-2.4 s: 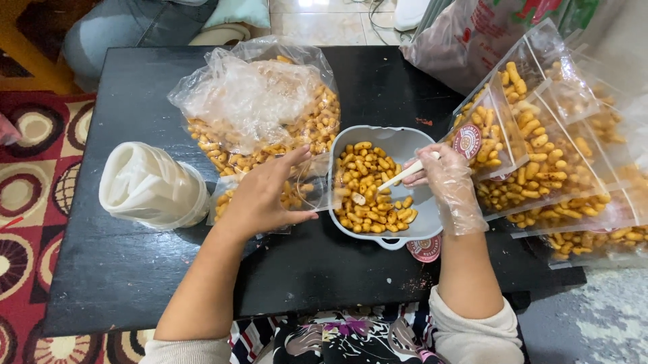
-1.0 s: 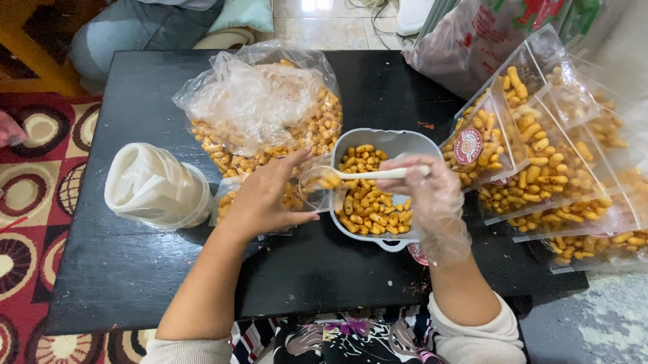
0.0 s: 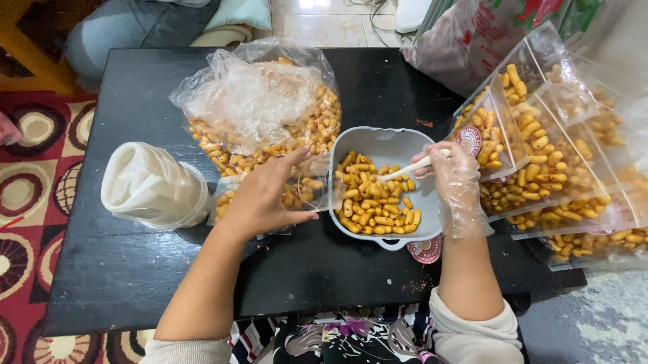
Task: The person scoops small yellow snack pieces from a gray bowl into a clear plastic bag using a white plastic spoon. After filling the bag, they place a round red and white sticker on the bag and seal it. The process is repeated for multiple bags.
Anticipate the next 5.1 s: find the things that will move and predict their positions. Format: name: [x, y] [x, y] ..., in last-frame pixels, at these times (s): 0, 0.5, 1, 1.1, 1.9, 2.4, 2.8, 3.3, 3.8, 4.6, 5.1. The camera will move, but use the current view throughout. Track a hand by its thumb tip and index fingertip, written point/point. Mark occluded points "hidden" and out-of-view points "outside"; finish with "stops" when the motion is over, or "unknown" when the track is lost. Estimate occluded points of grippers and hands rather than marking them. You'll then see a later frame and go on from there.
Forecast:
white plastic spoon: [405, 170] [396, 179] [398, 174] [400, 172] [388, 167] [424, 174] [399, 180] [391, 181] [400, 174] [374, 163] [434, 169]
clear zip pouch of snacks: [289, 194] [290, 193] [289, 194] [289, 193] [289, 194] [289, 194] [289, 194] [290, 193] [287, 193] [281, 181] [267, 187]
left hand: [312, 217]/[307, 147] [311, 218]/[309, 148] [311, 218]/[306, 148] [311, 218]/[307, 148] [311, 219]/[306, 149] [310, 219]/[306, 148] [310, 219]/[307, 149] [311, 218]/[308, 149] [309, 217]/[304, 147] [305, 205]/[280, 129] [294, 200]/[253, 119]
right hand: [430, 151]/[425, 148] [423, 156]/[414, 153] [445, 150]/[441, 146] [452, 148]/[450, 144] [457, 168]/[452, 166] [450, 146]/[447, 145] [421, 157]/[413, 154] [414, 159]/[409, 156] [445, 151]/[444, 146] [456, 177]/[443, 175] [454, 157]/[457, 156]

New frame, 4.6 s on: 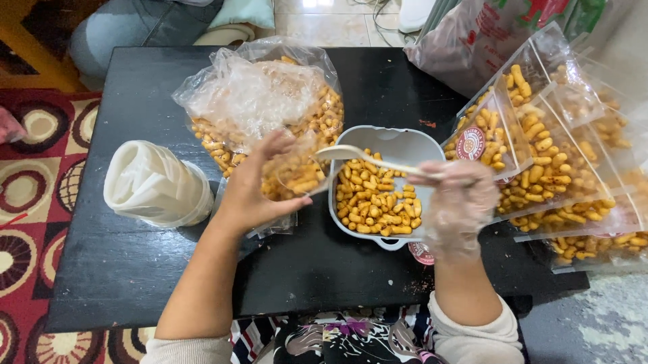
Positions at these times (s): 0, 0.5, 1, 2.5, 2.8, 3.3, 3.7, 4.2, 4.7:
white plastic spoon: [377, 163] [437, 169] [411, 177] [362, 177] [418, 151] [408, 167] [393, 182] [393, 180] [398, 173]
clear zip pouch of snacks: [283, 180] [269, 185] [288, 195] stops
left hand: [308, 204]/[283, 128] [296, 199]/[256, 118] [312, 220]/[309, 147] stops
right hand: [459, 178]/[446, 175] [458, 158]/[460, 157] [433, 152]/[429, 149] [403, 180]/[400, 179] [462, 150]/[459, 149] [437, 151]/[432, 149] [418, 160]/[408, 157] [426, 157]/[421, 155] [453, 150]/[450, 146]

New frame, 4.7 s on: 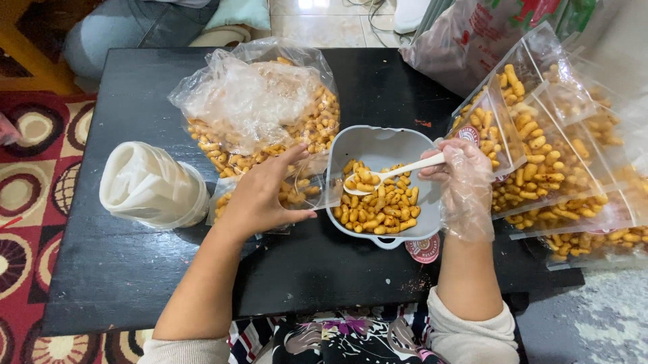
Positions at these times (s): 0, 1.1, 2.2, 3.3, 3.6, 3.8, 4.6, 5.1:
white plastic spoon: [395, 172] [427, 175] [385, 180] [400, 157] [419, 154] [428, 154] [383, 180] [386, 121]
clear zip pouch of snacks: [286, 192] [287, 193] [284, 192] [279, 176] [267, 186] [263, 184] [282, 179] [264, 180]
left hand: [308, 217]/[304, 146] [308, 217]/[305, 147] [305, 216]/[302, 146] [299, 204]/[270, 127] [261, 182]/[237, 112] [281, 196]/[248, 118] [304, 198]/[278, 137] [285, 188]/[227, 129]
right hand: [449, 148]/[445, 145] [459, 146]/[453, 142] [426, 156]/[422, 153] [486, 161]/[468, 156] [466, 147]/[461, 146] [462, 139]/[458, 140] [398, 197]/[394, 202] [377, 249]/[385, 230]

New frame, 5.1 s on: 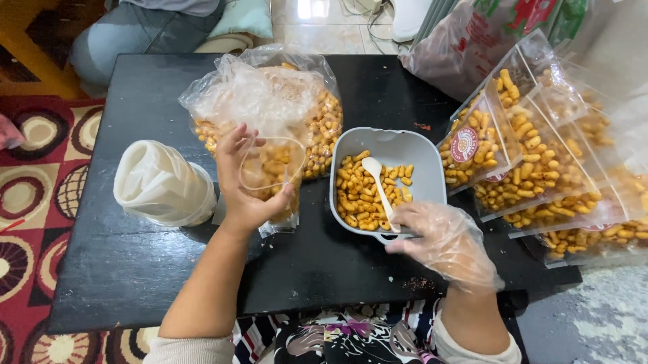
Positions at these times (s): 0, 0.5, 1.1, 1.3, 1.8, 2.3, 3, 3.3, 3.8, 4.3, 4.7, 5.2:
gray plastic bowl: [388, 183] [392, 173] [392, 115] stops
clear zip pouch of snacks: [273, 175] [295, 186] [310, 182] [315, 187] [339, 183] [349, 164] stops
round red and white sticker: [424, 243] [424, 243] [424, 243] [424, 243] hidden hidden [427, 243] [426, 240] [426, 241] [425, 241] [422, 243] [376, 229]
small clear plastic sleeve: hidden hidden hidden hidden hidden hidden hidden [280, 209] [280, 209] [280, 207] [280, 209] [319, 217]
left hand: [294, 182]/[239, 125] [314, 194]/[258, 138] [337, 210]/[282, 154] [283, 176]/[278, 149] [314, 172]/[313, 150] [324, 173]/[324, 169] [325, 180]/[326, 163] [297, 178]/[304, 156] [282, 218]/[264, 195] [283, 223]/[264, 193] [284, 220]/[273, 186] [319, 233]/[321, 217]
right hand: [381, 243]/[388, 226] [401, 227]/[406, 228] [406, 159]/[395, 149] [395, 166]/[396, 141] [359, 202]/[358, 199] [372, 174]/[373, 171] [418, 241]/[426, 223] [419, 257]/[432, 236] [417, 259]/[430, 232] [417, 258]/[431, 231] [417, 248]/[417, 231] [382, 227]/[376, 230]

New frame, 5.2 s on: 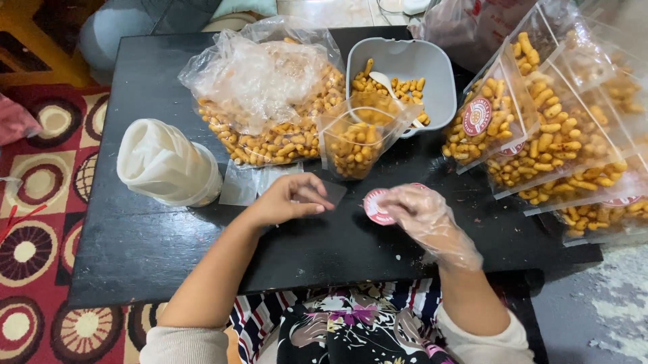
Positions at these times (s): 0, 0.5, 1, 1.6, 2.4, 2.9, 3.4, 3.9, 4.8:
round red and white sticker: [381, 206] [359, 191] [344, 191] [342, 190] [343, 203] [342, 204] [344, 206] [344, 206] [345, 196]
small clear plastic sleeve: [322, 195] [329, 205] [329, 207] [328, 206] [322, 202] stops
left hand: [324, 212]/[325, 196] [327, 192]/[316, 179] [338, 196]/[334, 193] [338, 195]/[335, 192] [338, 208]/[334, 196] [340, 205]/[335, 198] [340, 206]/[335, 198] [341, 205]/[337, 198] [337, 195]/[333, 192]
right hand: [387, 205]/[382, 208] [349, 193]/[353, 192] [341, 203]/[337, 190] [339, 202]/[336, 191] [340, 201]/[339, 199] [343, 200]/[339, 199] [346, 199]/[342, 200] [340, 204]/[340, 201] [331, 207]/[335, 198]

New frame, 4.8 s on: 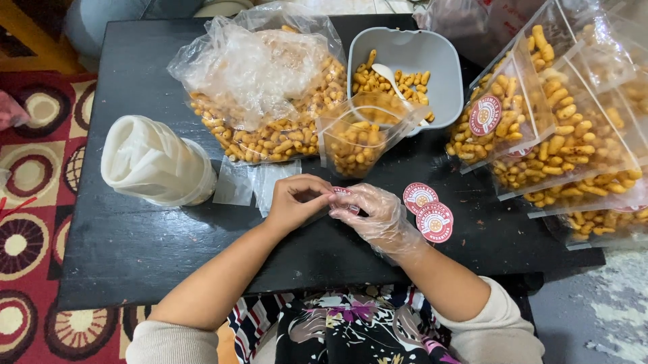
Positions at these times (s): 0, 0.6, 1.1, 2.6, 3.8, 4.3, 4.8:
round red and white sticker: [344, 201] [344, 200] [349, 196] [329, 202] stops
left hand: [336, 196]/[332, 193] [335, 195]/[333, 192] [327, 192]/[326, 191] [331, 203]/[325, 180] [337, 205]/[342, 190] stops
right hand: [329, 211]/[334, 201] [326, 210]/[333, 201] [352, 197]/[364, 179] [345, 205]/[347, 196] stops

